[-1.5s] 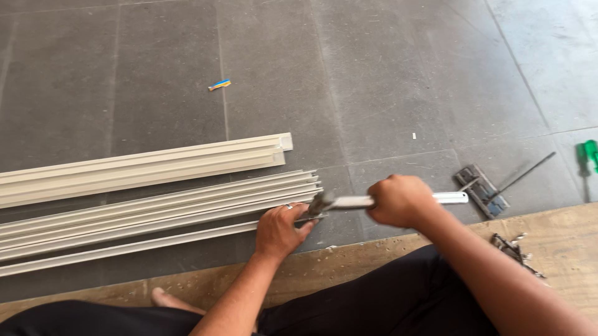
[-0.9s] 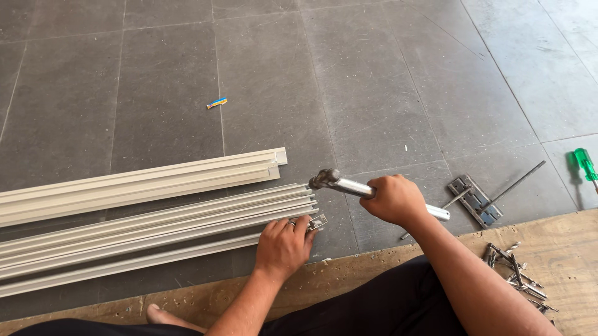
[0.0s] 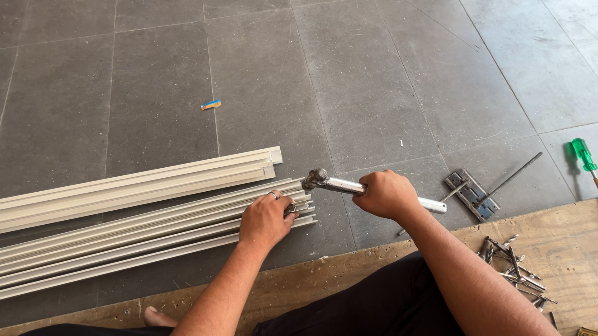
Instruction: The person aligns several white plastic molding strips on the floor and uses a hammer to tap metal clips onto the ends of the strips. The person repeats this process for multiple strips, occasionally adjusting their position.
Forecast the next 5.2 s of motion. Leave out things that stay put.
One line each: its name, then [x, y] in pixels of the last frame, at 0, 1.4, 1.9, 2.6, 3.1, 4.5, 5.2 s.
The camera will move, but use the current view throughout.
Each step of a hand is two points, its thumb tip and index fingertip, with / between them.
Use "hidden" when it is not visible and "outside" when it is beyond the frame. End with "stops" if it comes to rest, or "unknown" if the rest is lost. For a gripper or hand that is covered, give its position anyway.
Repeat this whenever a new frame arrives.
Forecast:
ball-peen hammer with metal handle: [369, 191] [360, 191] [369, 186] [368, 188] [366, 188] [364, 191] [356, 193]
small metal clip: [297, 208] [301, 206] [298, 190] stops
left hand: [297, 218]/[289, 206] [301, 214]/[296, 202] [300, 203]/[290, 190] [290, 205]/[287, 191] stops
right hand: [360, 198]/[365, 197] [356, 202]/[356, 197] [363, 193]/[367, 194] [361, 194]/[365, 192] [358, 195]/[364, 192] [354, 197]/[361, 195] [347, 198]/[348, 192]

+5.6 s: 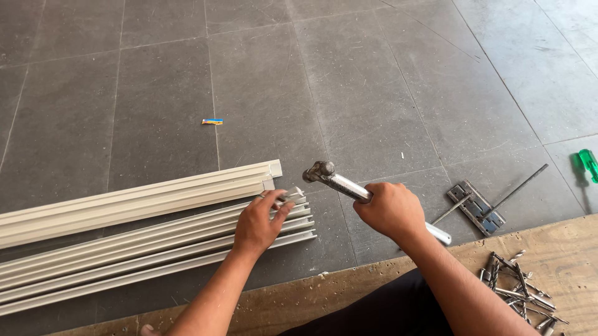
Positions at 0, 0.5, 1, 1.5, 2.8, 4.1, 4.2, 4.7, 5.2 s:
ball-peen hammer with metal handle: [372, 199] [373, 201] [374, 199] [373, 200] [357, 209] [370, 195] stops
small metal clip: [291, 196] [293, 198] [294, 197] [294, 198] [288, 200] [297, 201] [298, 196] [325, 192] [325, 195]
left hand: [293, 208]/[285, 197] [291, 207]/[287, 195] [293, 208]/[289, 195] [294, 208]/[288, 197] [294, 208]/[288, 199] [299, 211]/[293, 198] [294, 212]/[287, 193] [232, 203]/[228, 182] [257, 201]/[253, 200]
right hand: [360, 203]/[366, 202] [361, 204]/[369, 204] [362, 203]/[370, 204] [361, 203]/[369, 203] [338, 206]/[345, 205] [300, 193]/[303, 187] [296, 194]/[296, 189] [320, 177]/[316, 180] [319, 181]/[316, 183]

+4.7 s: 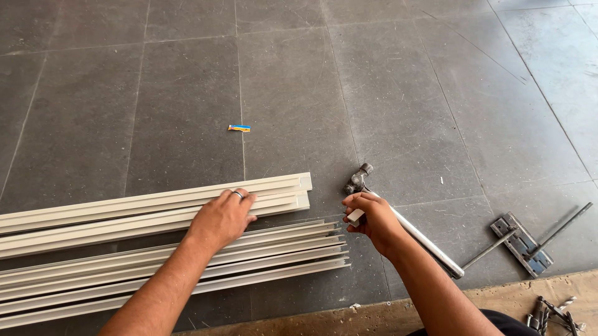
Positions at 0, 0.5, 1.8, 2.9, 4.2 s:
small metal clip: [356, 217] [355, 219] [344, 217] [341, 216] [344, 202]
long white molding strip: [154, 225] [168, 233] [186, 214] stops
long white molding strip: [156, 203] [156, 203] [168, 204] [179, 233] [173, 229]
left hand: [255, 220]/[251, 197] [283, 221]/[277, 217] [269, 206]/[267, 188] [293, 226]/[281, 208] [304, 210]/[293, 193]
right hand: [352, 201]/[346, 203] [350, 204]/[345, 205] [334, 224]/[331, 213] [332, 221]/[333, 216] [343, 203]/[339, 198]

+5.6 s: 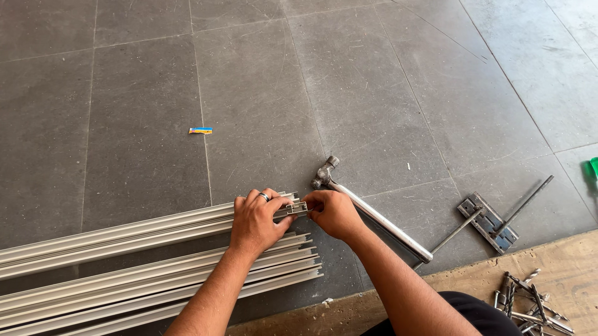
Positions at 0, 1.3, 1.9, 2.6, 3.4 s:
ball-peen hammer with metal handle: [374, 214] [373, 223] [361, 192] [364, 198] [363, 200]
small metal clip: [297, 208] [294, 207] [283, 189] [287, 194] [290, 194]
left hand: [294, 219]/[288, 206] [298, 215]/[292, 203] [287, 199]/[279, 186] [286, 203]/[281, 192] [287, 203]/[283, 191]
right hand: [310, 215]/[305, 205] [326, 211]/[340, 206] [337, 185]/[349, 180] [331, 188]/[346, 190] [328, 190]/[343, 188]

